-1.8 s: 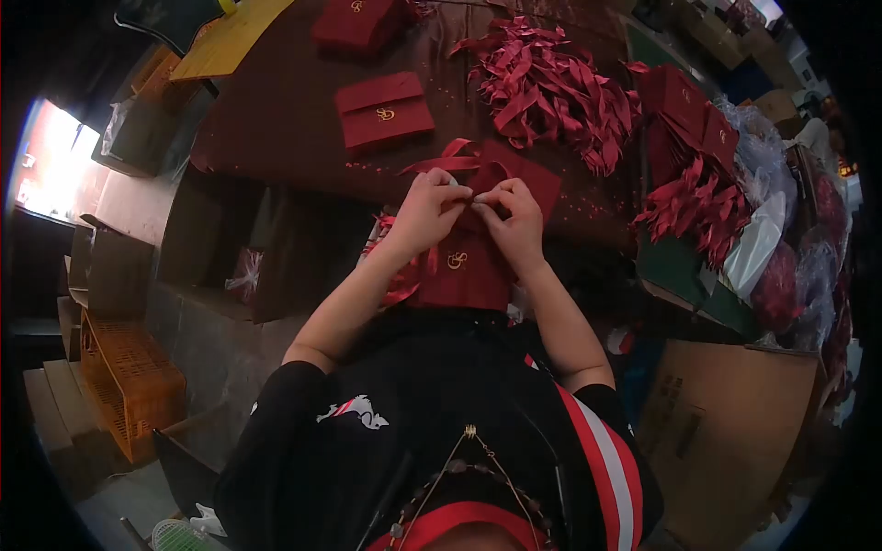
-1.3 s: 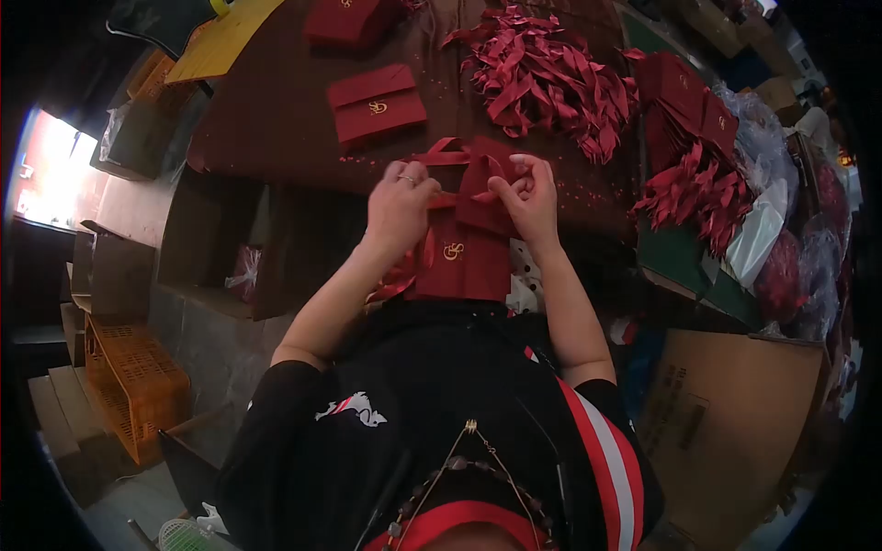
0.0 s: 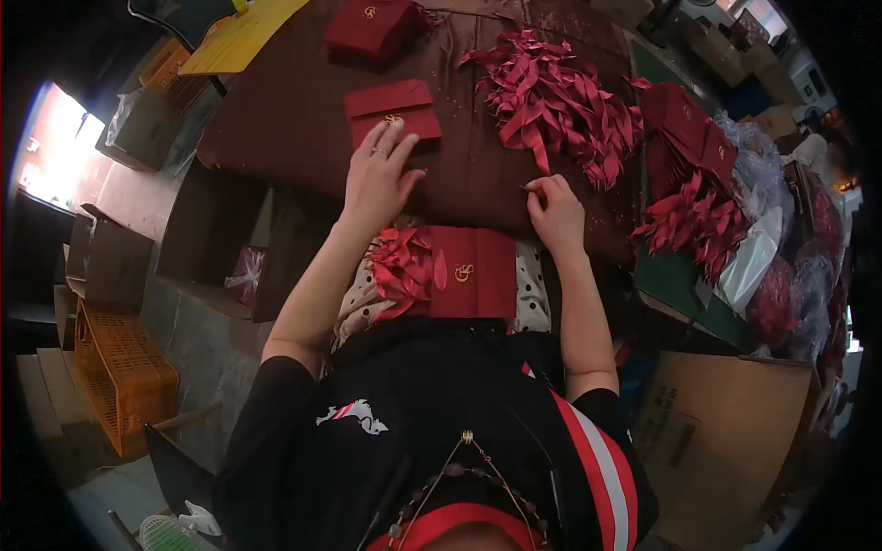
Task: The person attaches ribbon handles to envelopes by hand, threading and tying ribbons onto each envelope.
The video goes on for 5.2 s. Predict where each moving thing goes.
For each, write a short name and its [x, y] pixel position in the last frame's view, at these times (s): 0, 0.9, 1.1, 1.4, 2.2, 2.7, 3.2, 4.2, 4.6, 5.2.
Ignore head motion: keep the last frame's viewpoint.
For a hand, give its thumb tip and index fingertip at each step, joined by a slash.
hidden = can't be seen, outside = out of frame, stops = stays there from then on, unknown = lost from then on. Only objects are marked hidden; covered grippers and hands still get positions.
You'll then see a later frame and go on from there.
red envelope with gold logo: [391, 113] [494, 189] [492, 197] [495, 206] [487, 211] [489, 214] [489, 215] [493, 217] [497, 210] [495, 222]
red satin ribbon: [540, 156] [539, 161] [550, 178] [556, 189] [554, 191] [547, 187] [550, 189] [547, 186] [546, 178] [513, 186]
left hand: [418, 167]/[413, 136] [450, 168]/[456, 156] [465, 179]/[462, 161] [475, 197]/[461, 167] [472, 198]/[460, 178] [470, 201]/[467, 181] [473, 208]/[474, 188] [463, 199]/[472, 181] [483, 182]/[481, 162] [462, 200]/[454, 197]
right hand: [534, 191]/[537, 187] [537, 198]/[541, 193] [506, 191]/[508, 187] [495, 193]/[495, 191] [490, 194]/[494, 189] [484, 196]/[490, 192] [485, 202]/[492, 198] [486, 194]/[489, 188] [497, 181]/[497, 175] [491, 189]/[507, 173]

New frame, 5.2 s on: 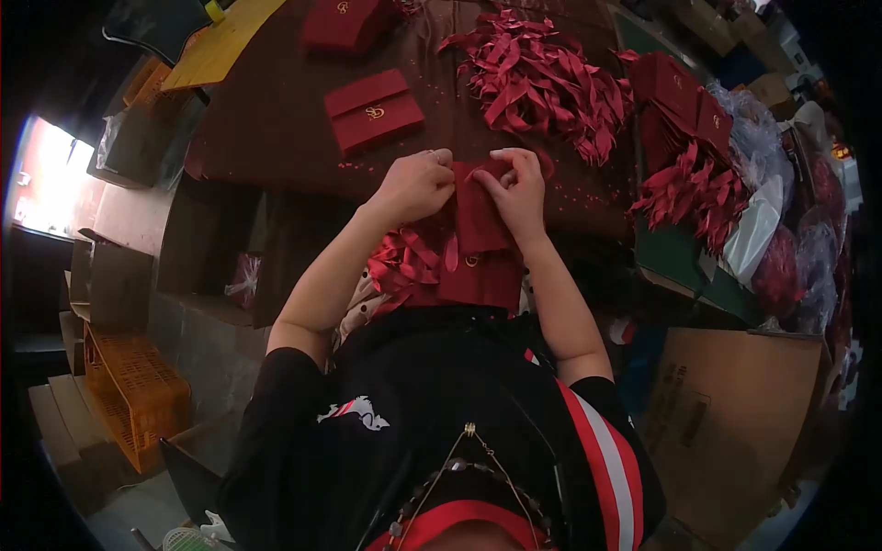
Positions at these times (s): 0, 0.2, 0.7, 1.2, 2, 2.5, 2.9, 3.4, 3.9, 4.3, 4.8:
red envelope with gold logo: [487, 207] [487, 202] [493, 201] [492, 187] [498, 178] [510, 172] [513, 170] [521, 176] [522, 174] [500, 166] [486, 180]
red satin ribbon: [502, 168] [468, 175] [498, 167] [494, 160] [468, 163] [472, 166] [474, 167] [479, 161] [480, 163] [478, 165] [463, 170]
left hand: [450, 187]/[442, 184] [403, 168]/[400, 176] [478, 220]/[457, 173] [457, 187]/[457, 147] [465, 217]/[446, 192] [455, 211]/[447, 195] [458, 212]/[453, 196] [460, 215]/[463, 197] [463, 220]/[468, 198] [465, 203]/[469, 183] [455, 205]/[457, 198]
right hand: [479, 173]/[495, 156] [489, 173]/[499, 156] [526, 142]/[535, 134] [538, 135]/[534, 126] [482, 193]/[483, 185] [475, 200]/[477, 193] [474, 206]/[479, 200] [476, 212]/[485, 206] [477, 213]/[486, 206] [489, 201]/[490, 194] [488, 194]/[513, 162]

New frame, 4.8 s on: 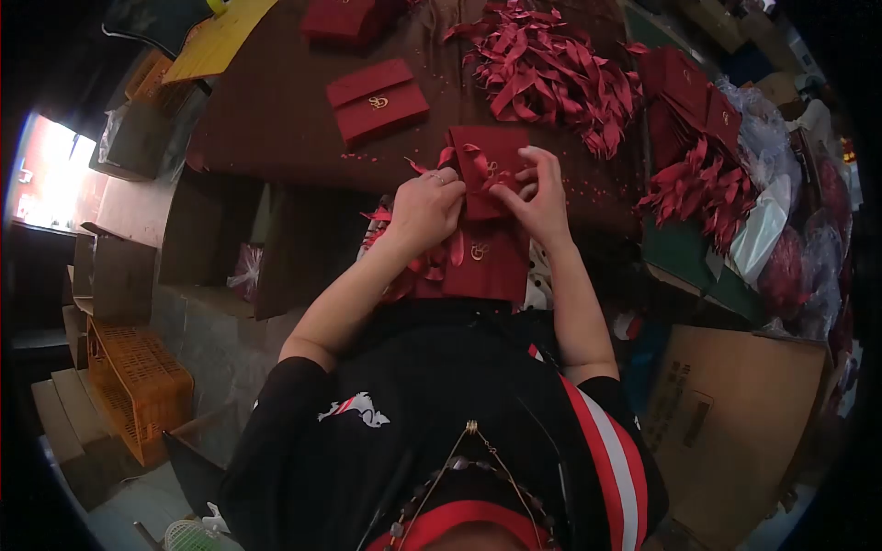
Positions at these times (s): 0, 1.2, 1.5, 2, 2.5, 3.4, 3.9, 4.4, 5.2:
red envelope with gold logo: [492, 172] [486, 263] stops
red envelope with gold logo: [376, 99] [476, 161] [466, 179] [473, 186] stops
left hand: [459, 197]/[462, 190] [421, 112]/[428, 101] [445, 148]/[430, 118] [454, 191]/[430, 158] [455, 197]/[430, 162] stops
right hand: [494, 186]/[520, 154] [588, 155]/[599, 145] [595, 152]/[603, 146] [547, 165]/[549, 158] [530, 175]/[528, 158] [582, 132]/[580, 128] [564, 143]/[565, 141] [701, 189]/[667, 109] [537, 235]/[490, 195]

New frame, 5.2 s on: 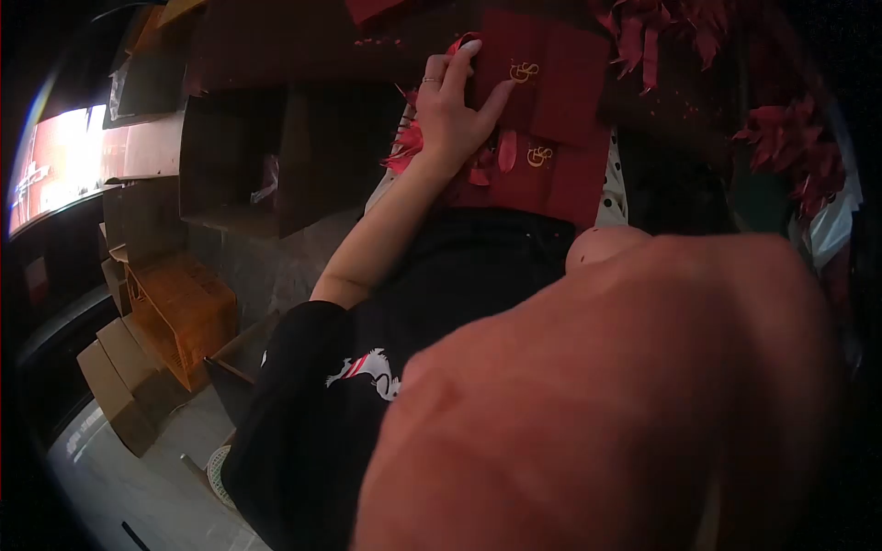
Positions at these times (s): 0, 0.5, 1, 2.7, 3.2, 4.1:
right hand: [700, 221]/[609, 90] [668, 230]/[524, 111] [630, 243]/[458, 136] [548, 381]/[403, 355] [545, 395]/[408, 385] [410, 379]/[379, 346]

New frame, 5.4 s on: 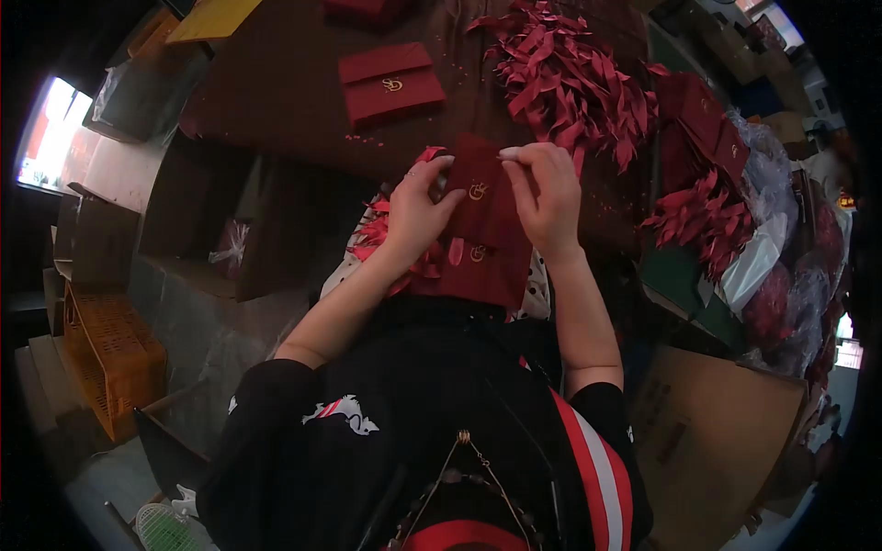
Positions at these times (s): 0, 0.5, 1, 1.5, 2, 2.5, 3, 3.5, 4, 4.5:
red satin ribbon: [562, 143] [546, 152] [544, 164] [551, 169] [547, 177] [549, 181] [478, 173] [444, 153] [430, 154] [471, 168]
left hand: [460, 195]/[449, 161] [461, 197]/[452, 162] [456, 190]/[460, 169] [459, 196]/[466, 169] [460, 200]/[463, 174] [463, 200]/[463, 171] [459, 186]/[469, 167] [395, 135]/[393, 133] [448, 211]/[427, 193] [453, 219]/[428, 200]
right hand: [508, 161]/[511, 155] [480, 176]/[484, 167] [474, 187]/[479, 180] [478, 186]/[485, 180] [474, 188]/[480, 182] [476, 184]/[484, 179] [486, 183]/[492, 165] [483, 189]/[495, 157] [588, 177]/[602, 166] [578, 206]/[584, 204]

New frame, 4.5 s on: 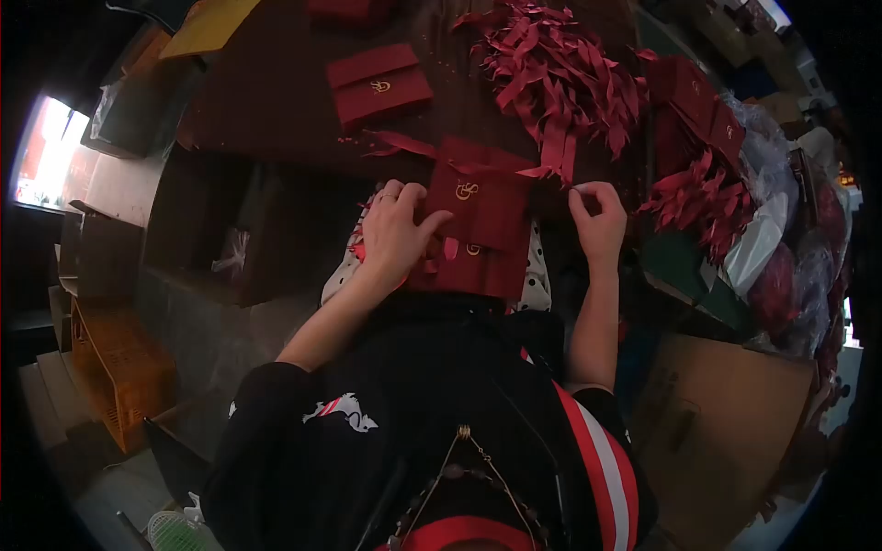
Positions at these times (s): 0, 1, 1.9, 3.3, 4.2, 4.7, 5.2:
red envelope with gold logo: [478, 193] [487, 191] [494, 191] [483, 244] [480, 257] stops
red envelope with gold logo: [378, 84] [378, 84] [378, 84] [378, 84] [446, 119] [457, 182] [453, 188]
red satin ribbon: [462, 163] [442, 155] [429, 164] [410, 190] hidden hidden hidden
red satin ribbon: hidden hidden hidden hidden [559, 145] [558, 142] [540, 158]
left hand: [446, 214]/[420, 196] [430, 214]/[432, 195] [432, 214]/[440, 199] [361, 167]/[361, 136] [378, 124]/[388, 103] [440, 160]/[420, 131] [441, 166]/[421, 136]
right hand: [571, 194]/[578, 192] [455, 217]/[461, 202] [452, 214]/[458, 194] [463, 246]/[474, 189] [562, 177]/[555, 162] [561, 164]/[561, 154] [468, 171]/[472, 161]

